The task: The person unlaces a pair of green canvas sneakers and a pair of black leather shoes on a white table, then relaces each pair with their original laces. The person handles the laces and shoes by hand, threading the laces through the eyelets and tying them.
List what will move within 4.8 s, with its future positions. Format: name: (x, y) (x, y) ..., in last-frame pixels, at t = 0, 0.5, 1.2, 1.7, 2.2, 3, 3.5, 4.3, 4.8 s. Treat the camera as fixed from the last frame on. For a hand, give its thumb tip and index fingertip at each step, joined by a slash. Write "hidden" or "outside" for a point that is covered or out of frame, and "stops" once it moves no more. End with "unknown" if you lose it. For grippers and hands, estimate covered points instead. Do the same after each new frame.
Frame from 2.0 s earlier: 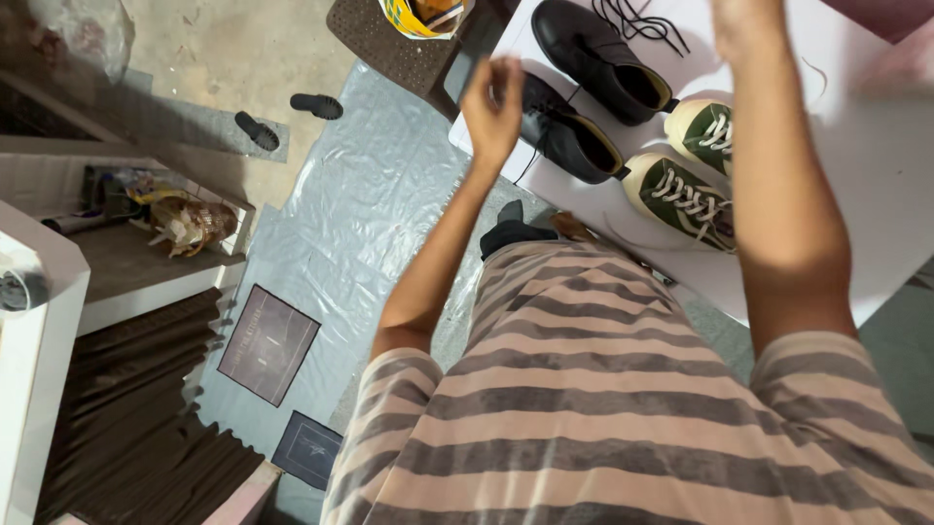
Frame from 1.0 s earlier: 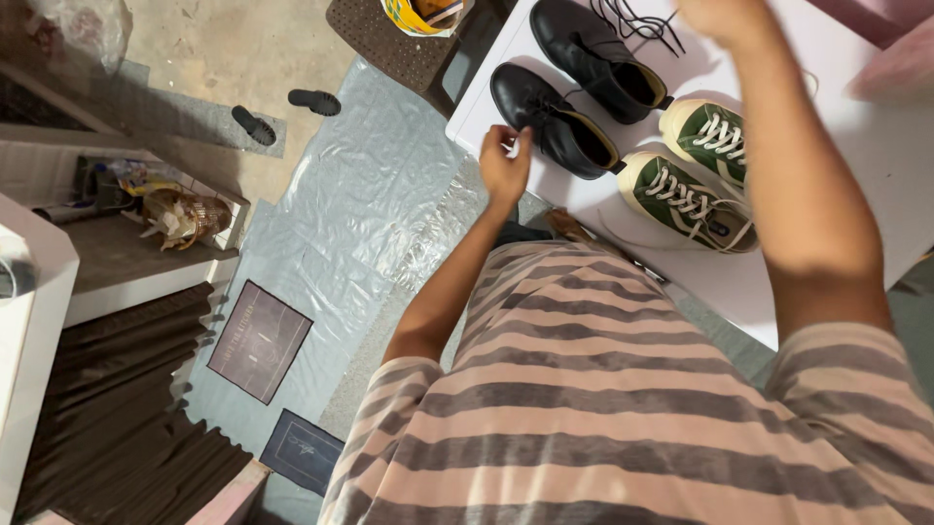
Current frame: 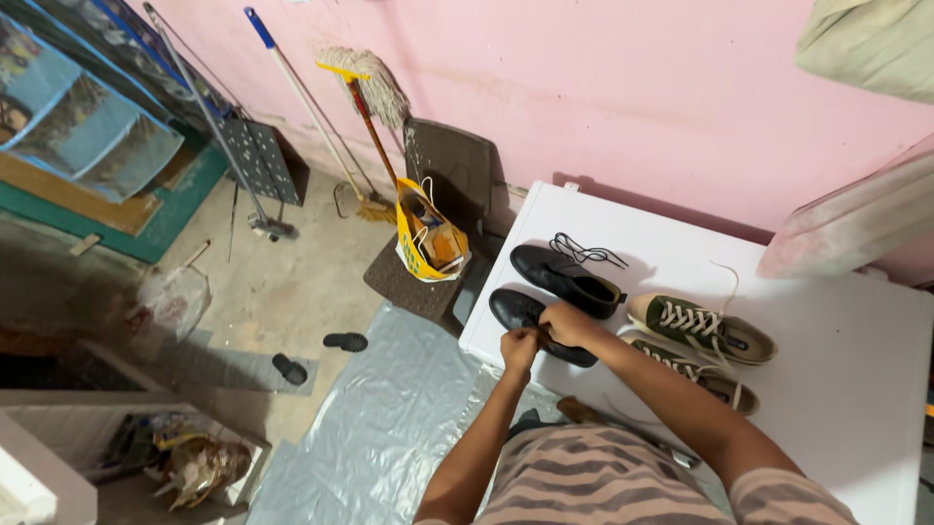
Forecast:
black leather shoe: (540, 327) (542, 328) (543, 327) (547, 344) (548, 315) (544, 315) (541, 315) (521, 315) (516, 309)
black shoelace: (536, 330) (536, 327) (540, 327) (539, 324) (538, 322) (528, 324) (522, 326) (525, 327) (505, 342)
left hand: (534, 333)/(540, 333) (534, 328)/(541, 329) (539, 326)/(542, 325) (546, 284)/(536, 274) outside outside (496, 247)/(493, 240) (528, 333)/(527, 331) (453, 341)/(460, 342)
right hand: (548, 329)/(543, 328) (546, 324)/(541, 322) (543, 326)/(542, 321) (550, 338)/(545, 333) (558, 314)/(548, 309) (562, 298)/(553, 293) (548, 310)/(539, 304) (534, 325)/(530, 321) (548, 326)/(527, 300)

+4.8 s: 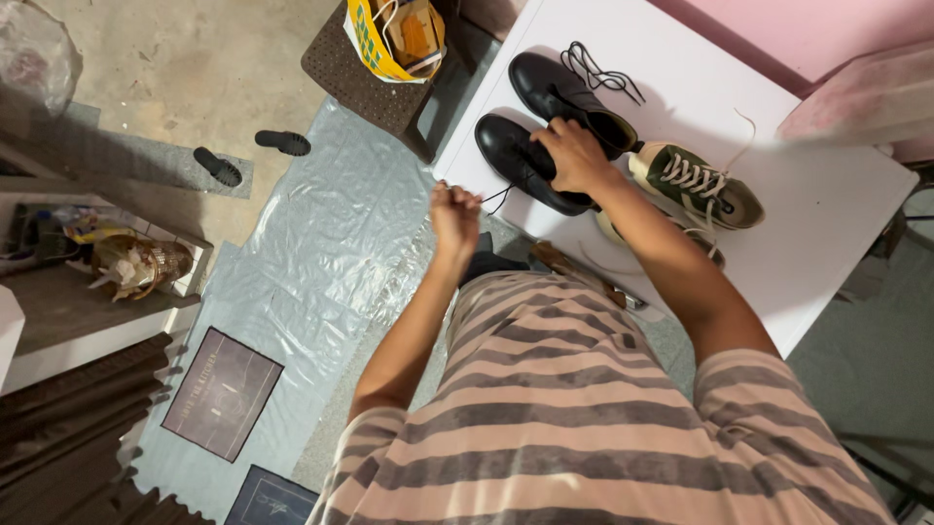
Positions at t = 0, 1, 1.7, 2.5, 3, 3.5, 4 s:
black shoelace: (504, 191) (514, 195) (517, 187) (532, 165) (537, 166) (591, 125) (530, 174)
left hand: (440, 185)/(449, 187) (502, 192)/(506, 189) (526, 142)/(520, 165) (536, 162)/(535, 171) (549, 175)/(535, 173) (537, 183)/(519, 169) (525, 191)/(531, 187)
right hand: (558, 178)/(537, 142) (548, 158)/(543, 152) (549, 157)/(542, 150) (543, 163)/(540, 157) (547, 160)/(551, 162) (686, 18)/(670, 36) (551, 171)/(542, 165)

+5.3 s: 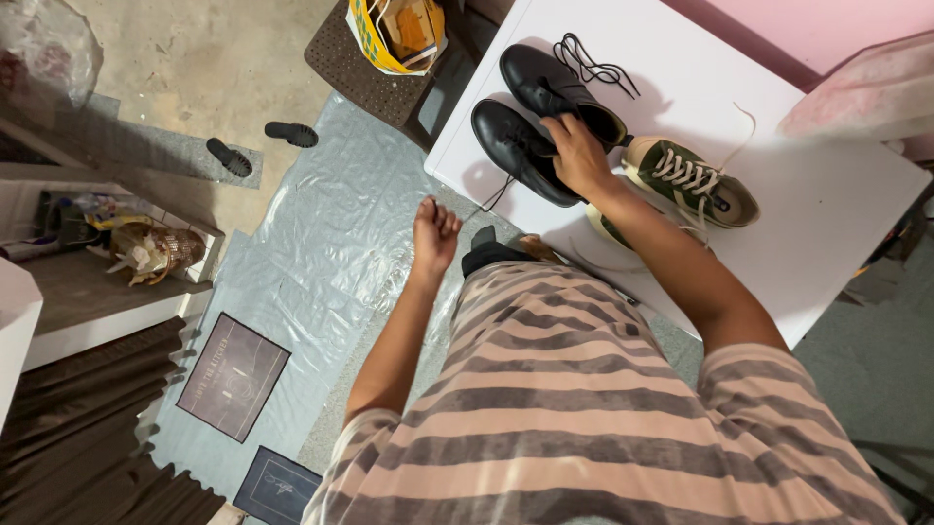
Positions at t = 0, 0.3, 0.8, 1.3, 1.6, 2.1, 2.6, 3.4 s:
black leather shoe: (527, 150) (525, 151) (522, 151) (524, 153) (522, 155) (522, 157) (524, 156) (538, 167)
black shoelace: (501, 188) (508, 181) (509, 169) (522, 170) (529, 168) (532, 163) (536, 152) (606, 118)
left hand: (431, 197)/(435, 205) (487, 215)/(487, 203) (485, 186)/(483, 201) (515, 156)/(516, 132) (531, 147)/(527, 146) (531, 143)/(526, 144) (538, 147)/(534, 147) (560, 168)/(551, 157)
right hand: (560, 154)/(544, 125) (558, 149)/(547, 136) (560, 149)/(546, 138) (550, 141)/(543, 135) (549, 141)/(546, 136) (546, 140)/(543, 136) (549, 128)/(544, 132) (689, 29)/(681, 34)

